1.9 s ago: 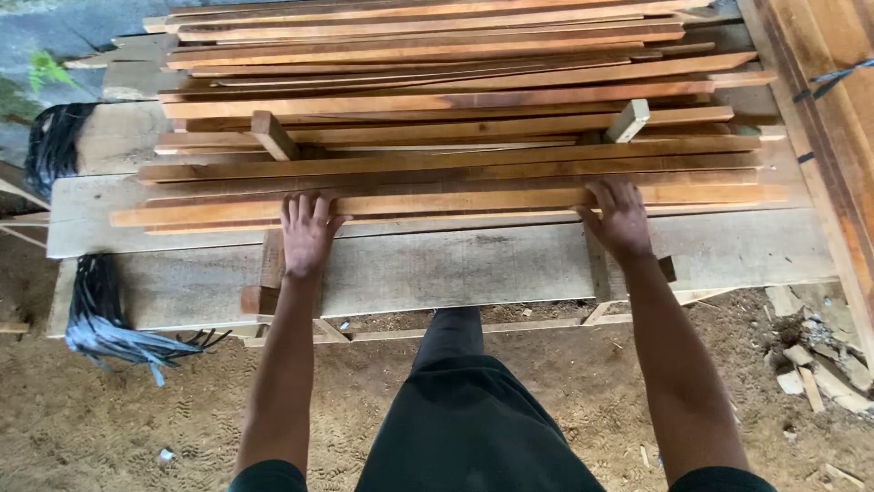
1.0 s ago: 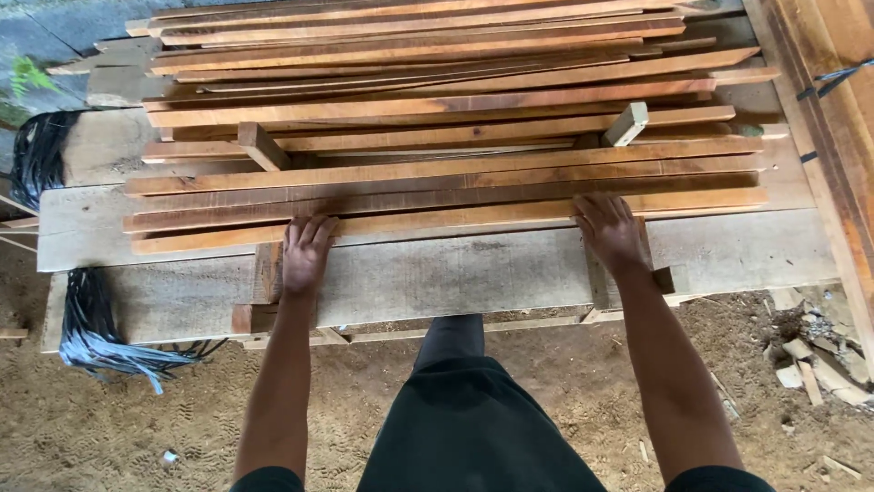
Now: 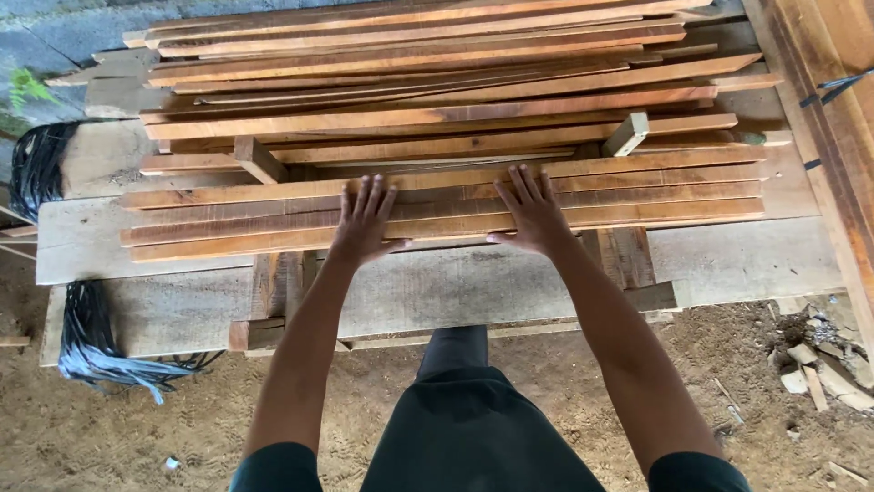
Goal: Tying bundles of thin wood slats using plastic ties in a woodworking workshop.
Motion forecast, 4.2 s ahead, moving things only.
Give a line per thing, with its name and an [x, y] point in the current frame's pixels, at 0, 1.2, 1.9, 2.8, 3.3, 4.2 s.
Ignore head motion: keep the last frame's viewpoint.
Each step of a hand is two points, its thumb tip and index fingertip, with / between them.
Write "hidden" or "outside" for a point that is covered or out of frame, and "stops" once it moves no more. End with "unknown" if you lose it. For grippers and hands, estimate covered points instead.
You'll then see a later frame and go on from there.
left hand: [407, 246]/[395, 185] [410, 246]/[396, 176] [434, 245]/[427, 179] [434, 247]/[427, 181] [434, 245]/[430, 178] [437, 241]/[431, 175]
right hand: [492, 238]/[494, 182] [497, 240]/[502, 177] [505, 234]/[517, 171] [505, 234]/[514, 175] [507, 237]/[517, 172] [506, 235]/[520, 166]

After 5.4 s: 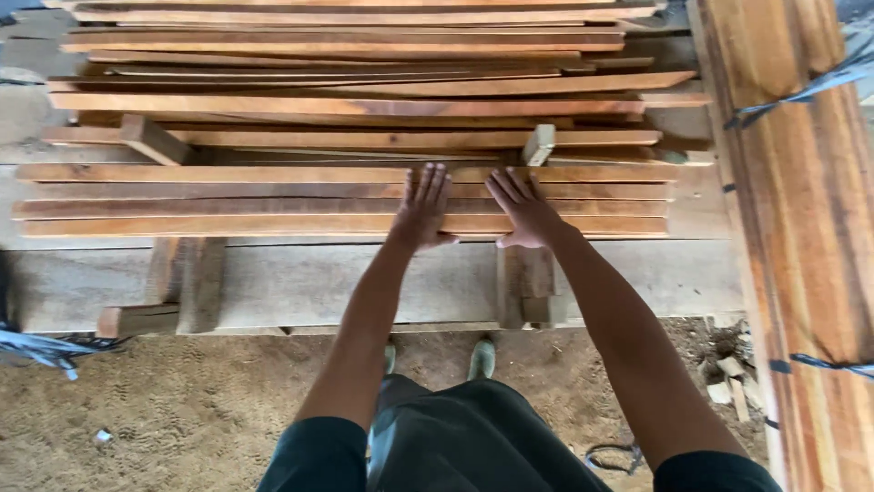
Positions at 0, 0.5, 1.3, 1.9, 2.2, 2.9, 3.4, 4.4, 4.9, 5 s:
left hand: [447, 241]/[450, 176] [494, 240]/[488, 171] [489, 243]/[485, 175] [490, 244]/[488, 175] [483, 243]/[485, 177] [402, 241]/[394, 175] [397, 244]/[390, 176] [293, 241]/[280, 177] stops
right hand: [499, 247]/[488, 180] [549, 240]/[560, 170] [547, 236]/[560, 173] [527, 241]/[548, 173] [529, 240]/[546, 173] [519, 233]/[525, 184] [427, 244]/[429, 175] [421, 237]/[430, 174] stops

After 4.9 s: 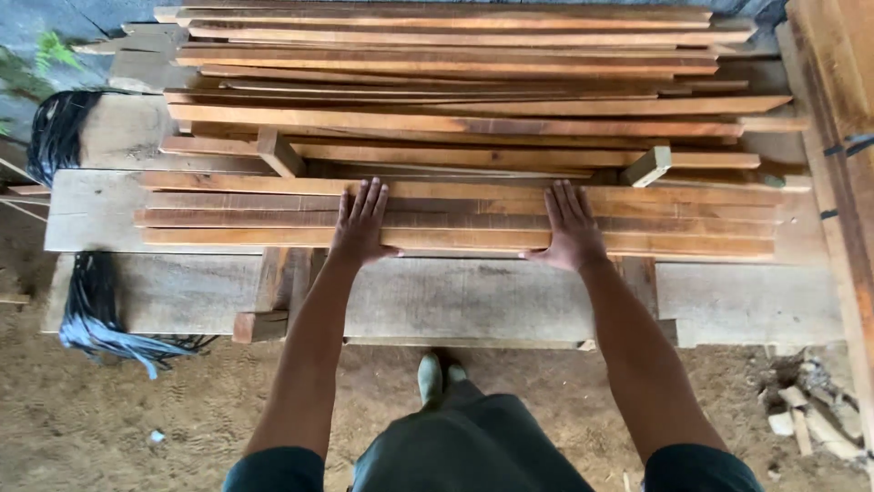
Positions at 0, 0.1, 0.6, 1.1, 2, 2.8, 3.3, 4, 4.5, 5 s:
bunch of thin wood slats: [462, 216] [460, 216] [452, 213] [457, 216] [444, 215] [444, 220] [438, 220] [444, 219] [449, 219] [453, 218]
left hand: [395, 255]/[386, 186] [392, 255]/[384, 185] [396, 255]/[382, 187] [395, 254]/[385, 186] [287, 260]/[269, 193] [284, 255]/[266, 189] [280, 253]/[268, 185] [285, 255]/[265, 191] [284, 252]/[260, 192] [211, 260]/[182, 214]
right hand: [528, 249]/[545, 189] [528, 248]/[544, 189] [528, 251]/[544, 189] [436, 256]/[453, 194] [399, 252]/[401, 187] [358, 253]/[362, 191] [358, 249]/[359, 188] [356, 249]/[359, 192] [372, 247]/[372, 222] [406, 245]/[405, 233]

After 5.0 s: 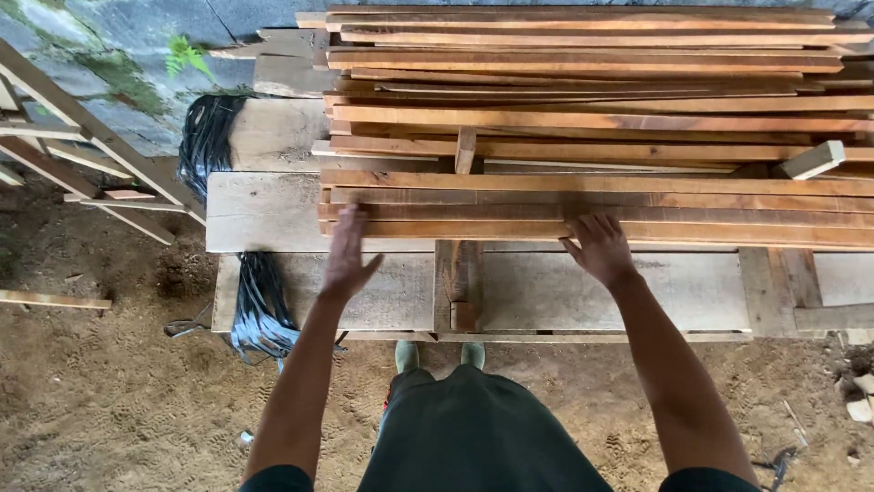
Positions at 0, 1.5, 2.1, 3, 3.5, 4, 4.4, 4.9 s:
left hand: [383, 254]/[363, 208] [357, 247]/[322, 216] [322, 225]/[325, 198] [323, 212]/[326, 205] [365, 206]/[357, 219] [364, 207]/[354, 216] [341, 210]/[339, 216] [328, 211]/[333, 209]
right hand: [565, 239]/[569, 227] [550, 233]/[557, 224] [527, 226]/[526, 202] [520, 223]/[519, 204] [569, 220]/[567, 201] [571, 221]/[569, 202] [548, 221]/[545, 203] [522, 219]/[518, 202]

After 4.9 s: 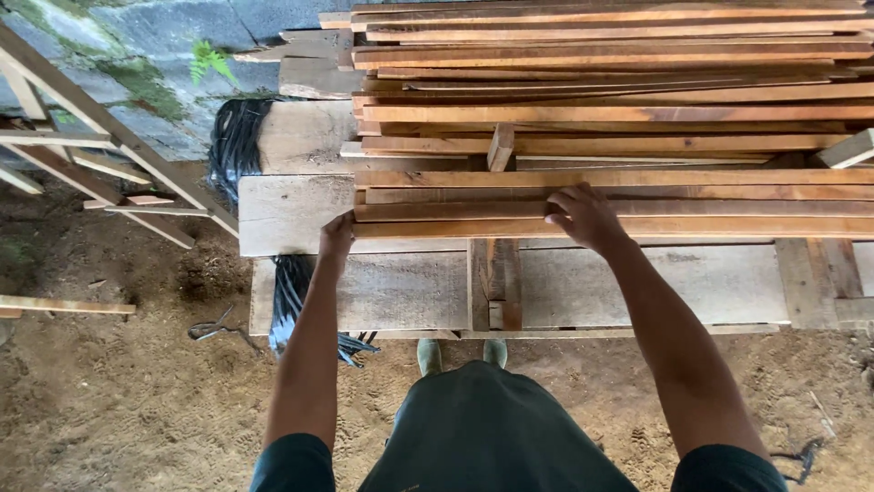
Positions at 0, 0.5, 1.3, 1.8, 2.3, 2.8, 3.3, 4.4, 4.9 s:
left hand: [352, 214]/[357, 212] [346, 215]/[354, 215] [351, 217]/[356, 212] [354, 203]/[355, 213] [357, 195]/[360, 194] [340, 199]/[349, 192] [347, 193]/[357, 194] [358, 195]/[357, 197] [350, 197]/[339, 183]
right hand: [553, 219]/[548, 201] [555, 218]/[550, 201] [549, 219]/[546, 202] [566, 206]/[571, 189] [557, 199]/[552, 184] [582, 201]/[579, 183] [564, 200]/[561, 182] [543, 204]/[536, 188] [552, 194]/[554, 168]

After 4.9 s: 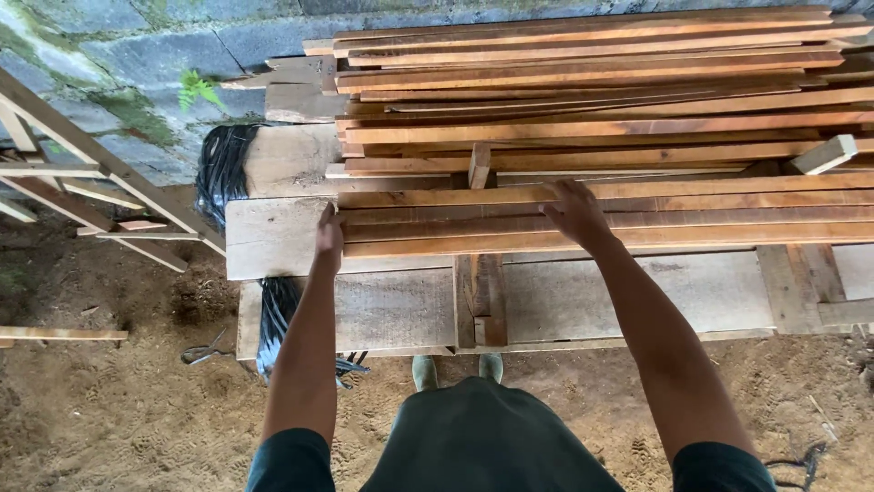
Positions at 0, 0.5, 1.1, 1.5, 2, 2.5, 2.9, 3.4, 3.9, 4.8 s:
left hand: [343, 217]/[332, 203] [341, 207]/[343, 196] [345, 208]/[345, 203] [345, 213]/[347, 209] [468, 255]/[449, 195] [460, 257]/[442, 194] [491, 258]/[482, 196] [506, 257]/[509, 198] [503, 257]/[507, 198] [515, 255]/[509, 185]
right hand: [542, 209]/[543, 183] [547, 200]/[559, 184] [546, 202]/[557, 185] [542, 204]/[548, 186] [530, 250]/[541, 190] [525, 245]/[539, 190] [530, 247]/[545, 189] [529, 248]/[548, 190] [530, 253]/[546, 191] [562, 260]/[556, 199]

